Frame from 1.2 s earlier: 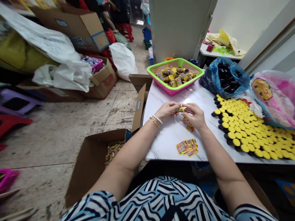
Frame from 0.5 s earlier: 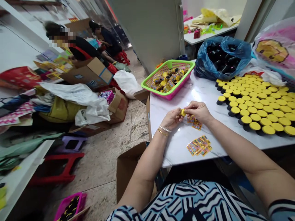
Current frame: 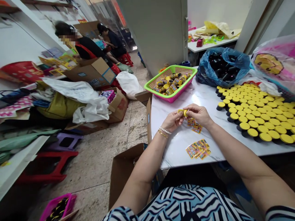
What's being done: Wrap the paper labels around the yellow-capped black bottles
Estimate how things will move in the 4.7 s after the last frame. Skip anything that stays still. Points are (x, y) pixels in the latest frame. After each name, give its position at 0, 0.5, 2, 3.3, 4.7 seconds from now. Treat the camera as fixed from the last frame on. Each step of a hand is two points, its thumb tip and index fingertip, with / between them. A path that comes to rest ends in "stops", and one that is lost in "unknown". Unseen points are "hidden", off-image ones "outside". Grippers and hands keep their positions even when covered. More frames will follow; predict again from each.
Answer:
yellow-capped black bottle with paper label: (184, 114) (182, 115) (184, 109) (179, 116) (171, 98)
left hand: (183, 112)/(185, 114) (180, 109)/(181, 114) (185, 113)/(184, 111) (180, 109)/(181, 115) (172, 88)/(169, 97)
right hand: (186, 112)/(185, 109) (184, 117)/(182, 110) (185, 111)/(184, 107) (182, 115)/(182, 112) (200, 102)/(199, 101)

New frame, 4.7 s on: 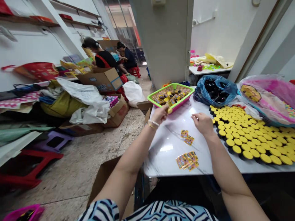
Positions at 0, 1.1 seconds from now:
left hand: (170, 103)/(167, 110) (185, 131)/(185, 130)
right hand: (192, 117)/(191, 116) (197, 124)/(197, 119)

